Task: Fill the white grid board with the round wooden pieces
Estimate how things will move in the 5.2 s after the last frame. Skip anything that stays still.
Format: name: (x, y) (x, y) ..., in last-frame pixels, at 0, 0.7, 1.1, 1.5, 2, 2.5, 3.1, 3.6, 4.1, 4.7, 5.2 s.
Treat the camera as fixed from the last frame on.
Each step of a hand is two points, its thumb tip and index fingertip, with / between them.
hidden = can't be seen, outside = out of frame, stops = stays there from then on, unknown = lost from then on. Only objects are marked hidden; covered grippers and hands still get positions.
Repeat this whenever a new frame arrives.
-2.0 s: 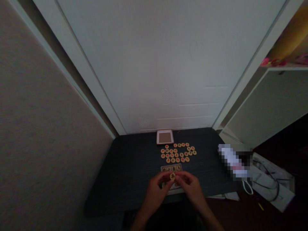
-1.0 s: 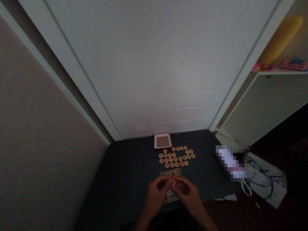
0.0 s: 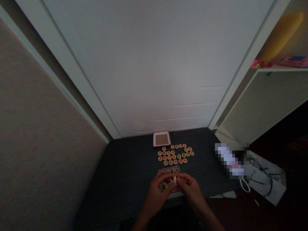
round wooden chess piece: (175, 180) (175, 185) (174, 181) (174, 180) (175, 180) (174, 181) (173, 182) (173, 181) (176, 179) (169, 178) (167, 178)
left hand: (176, 184)/(177, 177) (174, 182)/(176, 182) (175, 186)/(175, 178) (174, 184)/(175, 176) (174, 184)/(175, 177) (173, 184)/(174, 177) (171, 180)/(173, 179) (173, 187)/(175, 178) (164, 184)/(166, 179) (160, 187)/(163, 180) (160, 189)/(164, 185)
right hand: (178, 179)/(174, 178) (177, 185)/(176, 182) (177, 182)/(176, 180) (179, 182)/(176, 178) (178, 184)/(175, 178) (178, 183)/(175, 178) (176, 185)/(174, 180) (176, 184)/(175, 179) (177, 180)/(176, 178) (168, 178)/(168, 177) (168, 178)/(167, 181)

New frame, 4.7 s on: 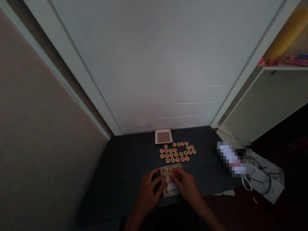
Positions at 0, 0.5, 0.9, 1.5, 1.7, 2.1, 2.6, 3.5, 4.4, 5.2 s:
left hand: (162, 184)/(166, 177) (163, 185)/(166, 182) (163, 186)/(166, 182) (163, 185)/(166, 182) (163, 185)/(166, 181) (163, 185)/(166, 180) (164, 187)/(168, 184) (160, 186)/(167, 184) (160, 180)/(162, 176) (160, 180)/(162, 174)
right hand: (171, 175)/(170, 174) (171, 175)/(170, 178) (172, 179)/(169, 178) (173, 180)/(170, 178) (173, 180)/(169, 178) (174, 179)/(171, 178) (174, 181)/(171, 182) (183, 176)/(180, 175) (186, 151)/(183, 148) (179, 144)/(178, 143)

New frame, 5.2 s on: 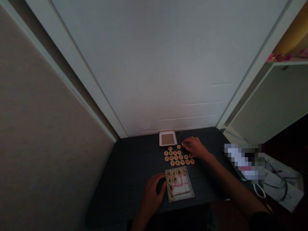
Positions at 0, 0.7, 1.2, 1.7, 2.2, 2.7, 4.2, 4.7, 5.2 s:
round wooden chess piece: (183, 145) (193, 173) (189, 176) (185, 178) (182, 181) (188, 176) (181, 182) stops
left hand: (165, 183)/(167, 177) (166, 183)/(168, 177) (170, 182)/(171, 175) (182, 182)/(182, 180) (179, 184)/(181, 179) (168, 181)/(171, 175) (183, 186)/(182, 179) stops
right hand: (184, 146)/(183, 145) (193, 177)/(191, 170) (190, 181)/(188, 173) (183, 190)/(179, 181) (182, 186)/(180, 179) (188, 180)/(187, 173) (185, 184)/(181, 179) (184, 185)/(182, 182) (185, 183)/(183, 181)

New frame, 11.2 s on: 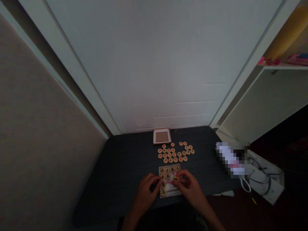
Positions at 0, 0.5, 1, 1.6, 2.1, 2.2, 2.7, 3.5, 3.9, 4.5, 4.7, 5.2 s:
round wooden chess piece: (176, 178) (170, 182) stops
left hand: (162, 182)/(163, 180) (159, 189)/(163, 184) (160, 187)/(162, 185) (160, 187)/(162, 186) (159, 186)/(161, 186) (158, 186)/(161, 186) (158, 186)/(161, 187) (159, 185)/(161, 186) (160, 184)/(160, 185) (160, 163)/(161, 162) (163, 152)/(164, 151) (166, 150)/(166, 151)
right hand: (175, 183)/(177, 179) (169, 182)/(168, 184) (171, 181)/(169, 184) (171, 188)/(168, 186) (172, 187)/(169, 184) (172, 187)/(168, 185) (173, 187)/(167, 184) (173, 188)/(168, 184) (178, 177)/(176, 174) (189, 172)/(188, 172) stops

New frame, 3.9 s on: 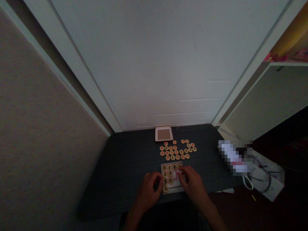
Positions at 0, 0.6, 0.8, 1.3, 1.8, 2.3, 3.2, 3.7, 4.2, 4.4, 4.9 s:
round wooden chess piece: (166, 148) (166, 148) (166, 148) (167, 147) (167, 147) (167, 147) (161, 148) (172, 160) (181, 166) (181, 167) (181, 170)
left hand: (162, 181)/(163, 182) (162, 160)/(164, 159) (165, 150)/(167, 149) (168, 148)/(168, 148) (169, 147)/(168, 147) (168, 147)/(167, 147) (164, 151)/(162, 147) (175, 163)/(175, 159) (182, 168)/(184, 165) (182, 169)/(181, 168) (181, 168)/(182, 169)
right hand: (180, 174)/(178, 171) (191, 169)/(190, 170) (192, 169)/(191, 170) (194, 168)/(192, 169) (194, 168)/(192, 169) (194, 168)/(192, 169) (194, 168)/(192, 169) (193, 168)/(191, 169) (185, 172)/(182, 168) (184, 172)/(181, 167) (182, 174)/(180, 168)

